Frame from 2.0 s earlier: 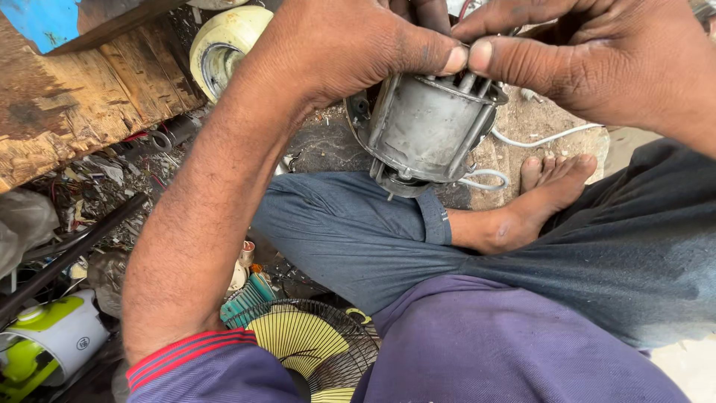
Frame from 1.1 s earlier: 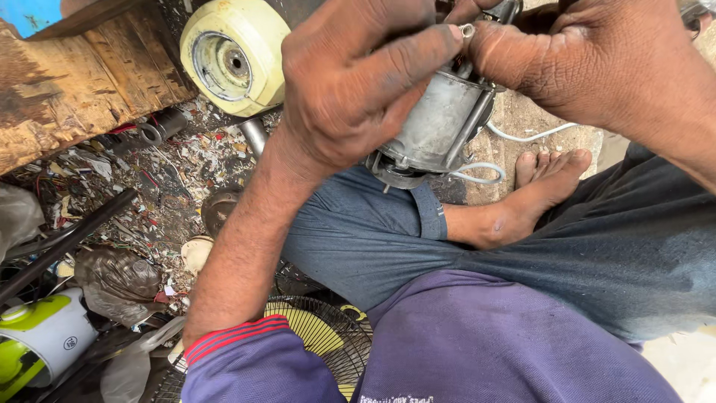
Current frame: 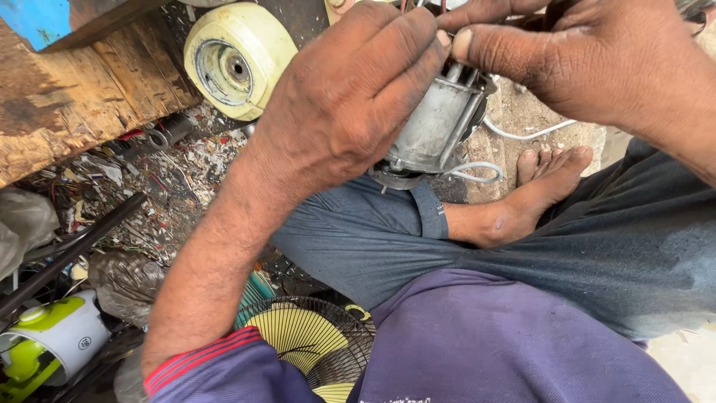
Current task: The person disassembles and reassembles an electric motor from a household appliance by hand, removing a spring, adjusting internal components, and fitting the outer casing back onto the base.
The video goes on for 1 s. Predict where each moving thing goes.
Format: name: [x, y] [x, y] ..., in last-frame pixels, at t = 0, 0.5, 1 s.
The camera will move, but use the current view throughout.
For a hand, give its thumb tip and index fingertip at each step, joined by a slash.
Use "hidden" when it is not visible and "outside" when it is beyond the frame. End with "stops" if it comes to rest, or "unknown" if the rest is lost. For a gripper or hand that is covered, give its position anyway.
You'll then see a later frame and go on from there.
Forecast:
left hand: [402, 90]/[427, 47] [418, 99]/[438, 42] [433, 121]/[434, 56]
right hand: [464, 48]/[459, 30] [457, 32]/[465, 26] [466, 34]/[458, 43]

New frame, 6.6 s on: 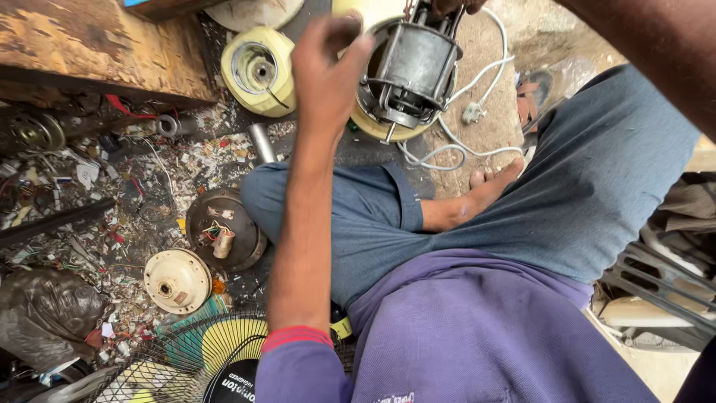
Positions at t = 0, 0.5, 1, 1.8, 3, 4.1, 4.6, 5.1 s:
grey metal electric motor: hidden hidden [420, 59] [415, 37] [378, 56] [290, 72] [290, 53] [296, 12]
left hand: [367, 42]/[360, 25] [343, 90]/[336, 79] [452, 113]/[380, 39] [397, 106]/[371, 43] [332, 131]/[330, 105] [306, 143]/[216, 68] [271, 144]/outside unknown

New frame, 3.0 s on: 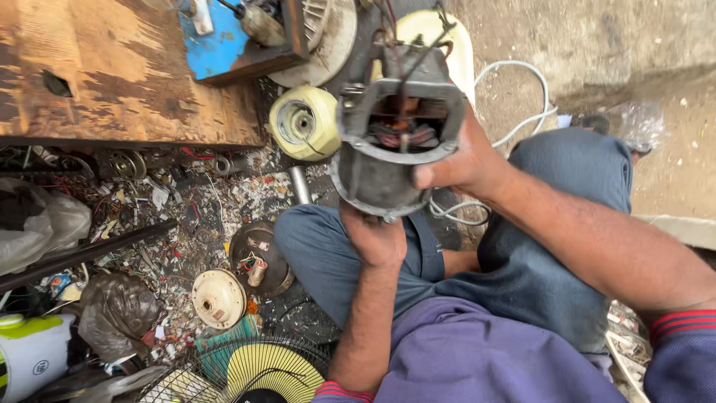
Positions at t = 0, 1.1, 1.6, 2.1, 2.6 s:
grey metal electric motor: [394, 137] [306, 162] [300, 158] [329, 90] [332, 125]
left hand: [351, 196]/[354, 168] [314, 224]/[248, 154] [273, 240]/[175, 151] unknown
right hand: [423, 179]/[398, 92] [383, 231]/[367, 137] [395, 158]/[387, 56] [408, 121]/[404, 112] [416, 139]/[409, 119]

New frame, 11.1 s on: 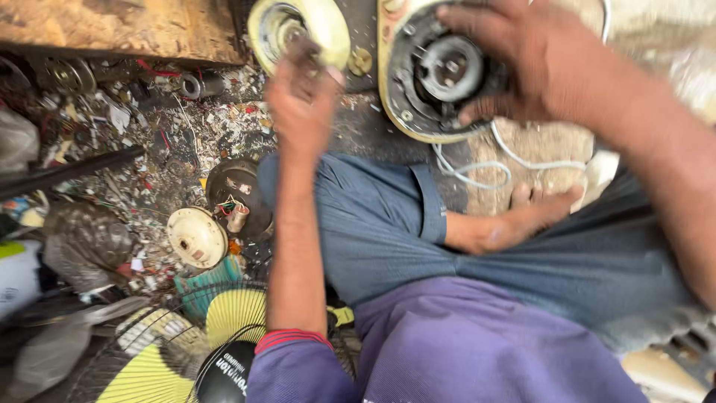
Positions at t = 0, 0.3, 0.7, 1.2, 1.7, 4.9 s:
left hand: [352, 72]/[325, 33] [430, 133]/[383, 55] [377, 107]/[334, 67] [289, 83]/[258, 69] [315, 82]/[267, 58] [328, 186]/[331, 186]

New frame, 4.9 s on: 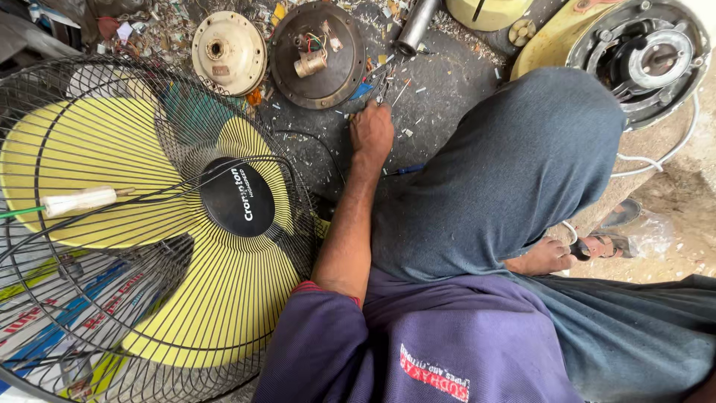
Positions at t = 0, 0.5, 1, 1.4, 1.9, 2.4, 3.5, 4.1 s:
black round ring cap: hidden hidden hidden hidden [654, 31] [696, 51] [664, 58] [665, 52]
left hand: [382, 114]/[382, 117] [402, 47]/[393, 43] outside outside [653, 29]/outside [527, 32]/[533, 17] [630, 99]/[688, 2] [615, 67]/outside

